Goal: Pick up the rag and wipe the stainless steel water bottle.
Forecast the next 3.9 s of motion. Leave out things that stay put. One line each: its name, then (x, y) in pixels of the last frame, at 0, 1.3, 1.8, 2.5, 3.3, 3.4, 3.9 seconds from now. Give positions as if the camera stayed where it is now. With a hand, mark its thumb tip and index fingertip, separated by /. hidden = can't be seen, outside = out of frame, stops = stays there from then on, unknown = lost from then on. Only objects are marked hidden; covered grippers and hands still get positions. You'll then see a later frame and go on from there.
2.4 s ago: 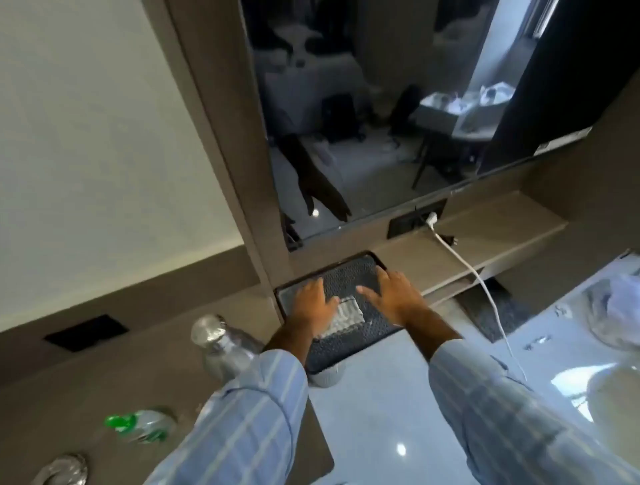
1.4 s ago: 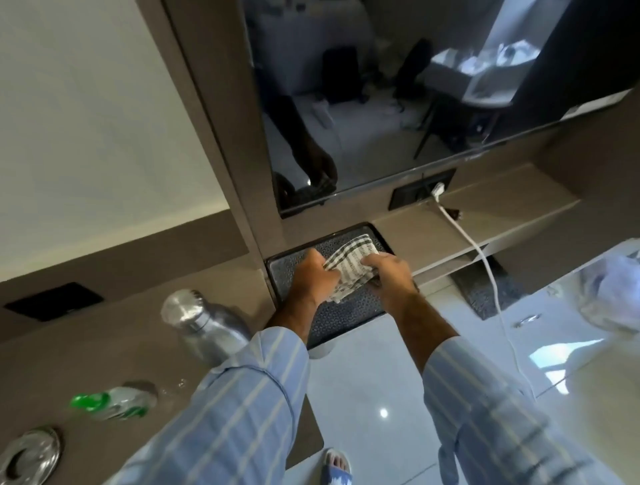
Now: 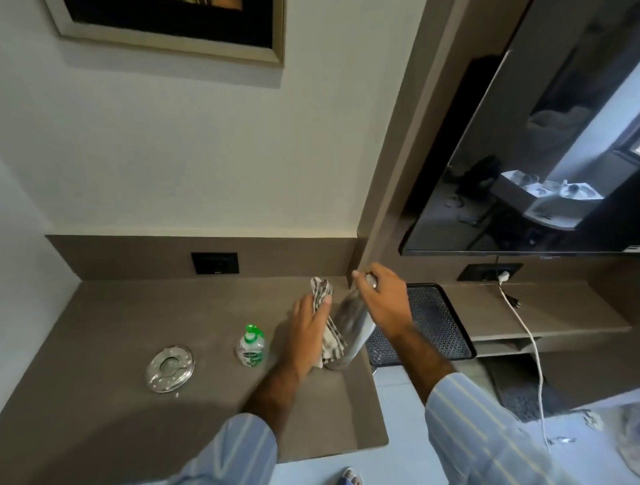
checkered rag: (326, 322) (374, 280) (370, 289) (351, 292) (331, 280) (353, 278) (338, 325)
stainless steel water bottle: (352, 322) (331, 329) (329, 329) (349, 314) (352, 303) (347, 307) (354, 312)
left hand: (327, 301)/(323, 300) (370, 297)/(366, 286) (368, 304)/(363, 290) (357, 302)/(350, 284) (332, 284)/(334, 282) (348, 280)/(350, 276) (329, 311)/(330, 308)
right hand: (355, 274)/(363, 288) (384, 265)/(383, 275) (383, 263)/(381, 272) (383, 258)/(385, 269) (372, 273)/(374, 269) (373, 270)/(378, 274) (355, 258)/(365, 267)

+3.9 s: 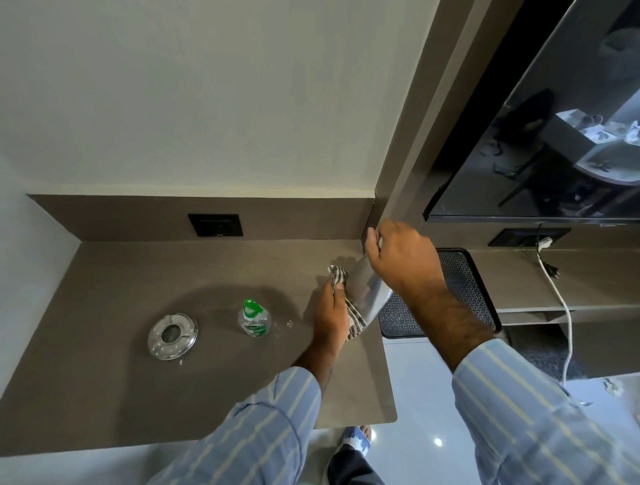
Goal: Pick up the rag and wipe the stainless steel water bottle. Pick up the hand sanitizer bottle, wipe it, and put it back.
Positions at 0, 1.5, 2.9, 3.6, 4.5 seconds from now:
checkered rag: (347, 303) (216, 297) (188, 288) (168, 259) (207, 205)
hand sanitizer bottle with green pump: (254, 319) (255, 316) (214, 279) (205, 259) (237, 222)
left hand: (338, 286)/(340, 282) (205, 275)/(216, 275) (172, 268)/(187, 246) (156, 285)/(158, 243) (197, 222)/(208, 189)
right hand: (370, 230)/(382, 241) (247, 343)/(256, 310) (206, 275)/(208, 260) (180, 235)/(153, 239) (226, 191)/(214, 186)

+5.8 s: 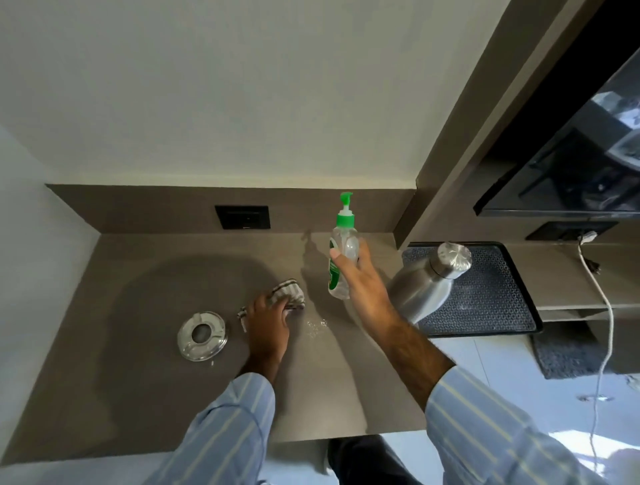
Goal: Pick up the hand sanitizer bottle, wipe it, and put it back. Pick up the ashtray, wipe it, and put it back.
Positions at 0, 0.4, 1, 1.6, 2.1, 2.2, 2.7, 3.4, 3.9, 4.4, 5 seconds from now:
checkered rag: (282, 299) (319, 317) (307, 459) (245, 420) (141, 362) (150, 353) (171, 339) (160, 288) (146, 277) (163, 277) (188, 263)
hand sanitizer bottle with green pump: (343, 255) (344, 274) (316, 320) (304, 315) stops
round steel ashtray: (202, 336) (202, 336) (202, 336) (202, 336) (202, 336) (202, 336) (209, 325) (183, 315) (175, 304) (188, 293) (203, 280)
left hand: (283, 313)/(285, 299) (312, 332)/(324, 317) (288, 455)/(298, 438) (235, 422)/(245, 404) (138, 352)/(142, 352) (149, 341)/(153, 345) (167, 329)/(176, 325) (155, 298)/(164, 279) (143, 290)/(164, 288) (165, 289)/(182, 283) (176, 286)/(187, 274)
right hand: (333, 252)/(336, 239) (335, 270)/(339, 259) (305, 327)/(309, 309) (315, 335)/(306, 315) (265, 346)/(255, 342) (245, 334)/(239, 331) (222, 306)/(212, 313) (183, 270)/(145, 293) (166, 271)/(129, 294) (184, 268)/(147, 286) (204, 247)/(161, 268)

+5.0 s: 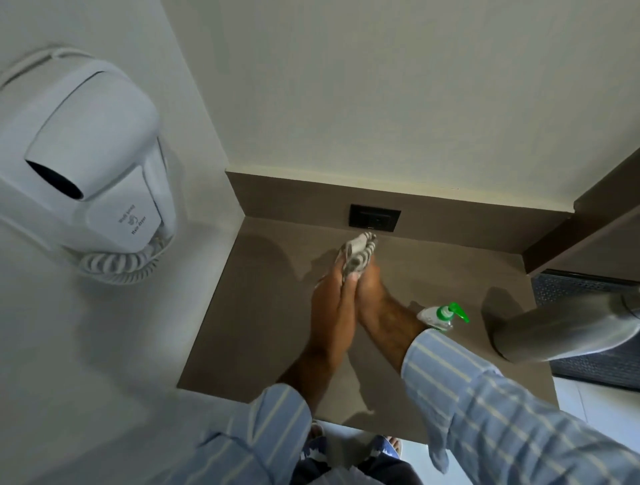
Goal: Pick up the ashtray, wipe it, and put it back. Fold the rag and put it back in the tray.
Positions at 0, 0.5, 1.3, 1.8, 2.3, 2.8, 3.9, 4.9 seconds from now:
checkered rag: (355, 257) (340, 274) (365, 241) (335, 316) (320, 390) (310, 320) (434, 324) outside
round steel ashtray: (355, 273) (362, 267) (412, 252) (374, 268) (348, 306) (336, 308) (352, 306) (352, 306)
left hand: (347, 276)/(349, 266) (327, 287)/(329, 276) (372, 256)/(378, 246) (327, 337)/(343, 324) (306, 396)/(316, 404) (304, 310)/(311, 313) (397, 288)/(401, 274) outside/(633, 341)
right hand: (360, 244)/(333, 258) (375, 242)/(341, 252) (440, 235)/(402, 235) (386, 250)/(365, 257) (356, 296)/(354, 304) (343, 306)/(343, 308) (452, 308)/(441, 302) outside

